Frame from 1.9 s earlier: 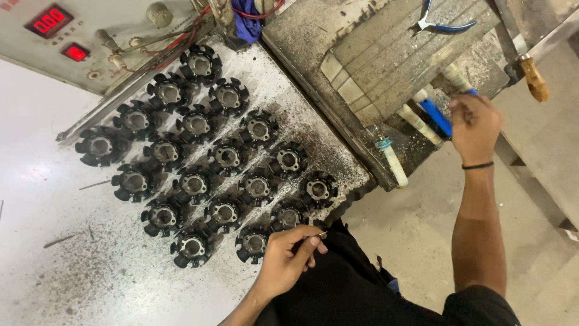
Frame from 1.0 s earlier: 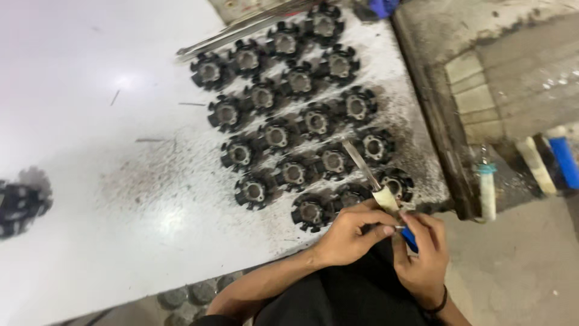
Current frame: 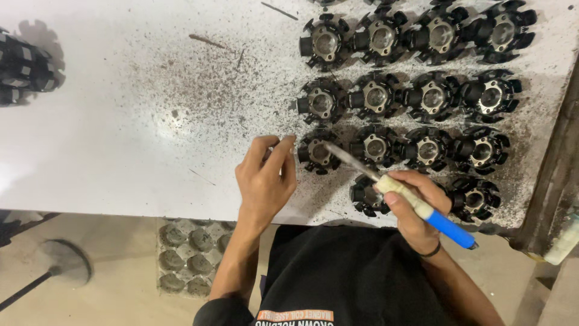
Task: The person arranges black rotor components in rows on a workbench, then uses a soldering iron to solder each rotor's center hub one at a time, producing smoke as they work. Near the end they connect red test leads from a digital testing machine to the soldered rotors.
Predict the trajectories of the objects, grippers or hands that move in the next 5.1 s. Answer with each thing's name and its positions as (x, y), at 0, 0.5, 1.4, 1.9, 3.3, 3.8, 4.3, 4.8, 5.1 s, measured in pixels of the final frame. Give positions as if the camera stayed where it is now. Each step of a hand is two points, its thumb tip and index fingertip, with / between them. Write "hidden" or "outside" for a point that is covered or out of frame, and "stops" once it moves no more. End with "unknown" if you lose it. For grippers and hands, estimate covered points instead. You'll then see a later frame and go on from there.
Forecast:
blue-handled scraper with white tape: (398, 191) (512, 255) outside stops
taped test probe with red leads: hidden hidden hidden hidden outside outside outside (534, 236) (523, 222)
small thin metal pin: hidden hidden hidden hidden hidden outside (418, 207) (266, 168) (196, 145)
left hand: (290, 151)/(296, 139) (281, 141)/(283, 134) (244, 143)/(245, 136) (242, 139)/(245, 130) (258, 114)/(255, 106) outside outside/(574, 319) (270, 172)/(268, 158) (201, 127)/(197, 129)
right hand: (391, 195)/(394, 176) (497, 252)/(527, 247) outside outside outside outside outside (532, 226)/(533, 207) (501, 220)/(503, 210)

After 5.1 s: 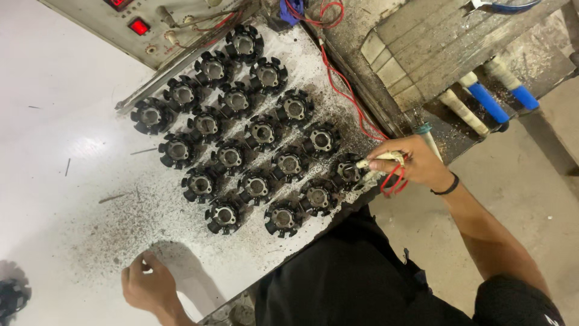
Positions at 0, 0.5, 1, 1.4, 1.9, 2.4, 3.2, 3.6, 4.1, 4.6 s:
taped test probe with red leads: (387, 158) (379, 158) (371, 136) (348, 127) (323, 93) (310, 65) (258, 23) (242, 39) (247, 64) (267, 100)
left hand: (144, 254)/(143, 257) (154, 248)/(146, 247) (157, 251)/(155, 259) (158, 249)/(156, 254) stops
right hand: (373, 167)/(371, 160) (366, 165)/(363, 158) (358, 142)/(354, 135) (336, 130)/(336, 123) (310, 99)/(309, 92) (296, 72)/(296, 66) (241, 23)/(241, 16) (229, 45)/(227, 40) (237, 73)/(235, 68) (260, 108)/(256, 102)

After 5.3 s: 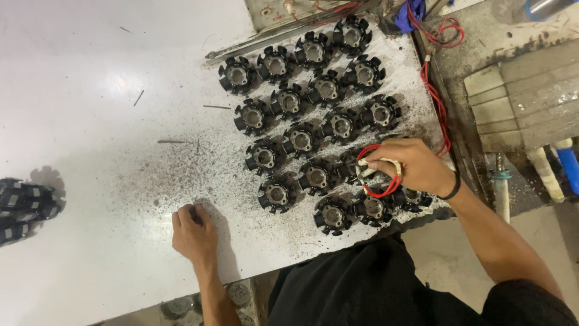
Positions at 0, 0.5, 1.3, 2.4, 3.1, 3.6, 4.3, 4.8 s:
taped test probe with red leads: (384, 164) (393, 191) (374, 221) (337, 135) (308, 92) (294, 48) (249, 59) (269, 105)
right hand: (372, 169)/(371, 161) (386, 195)/(380, 184) (363, 228)/(360, 219) (328, 141)/(327, 133) (295, 97)/(297, 91) (279, 50)/(279, 43) (233, 60)/(233, 55) (257, 105)/(258, 101)

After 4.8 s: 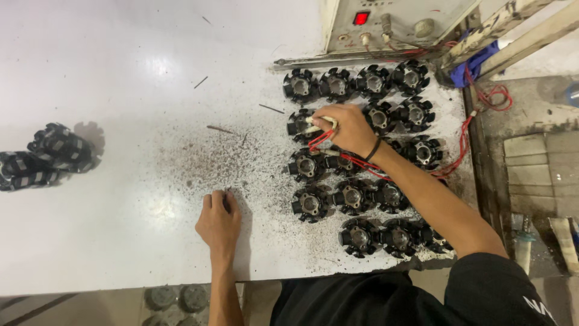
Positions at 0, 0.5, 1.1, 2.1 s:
taped test probe with red leads: (324, 121) (328, 164) (331, 204) hidden
left hand: (230, 193)/(226, 198) (228, 193)/(226, 197) (229, 194)/(226, 199) (217, 204)/(217, 197)
right hand: (313, 118)/(315, 115) (319, 165)/(319, 160) (323, 208)/(321, 200) outside

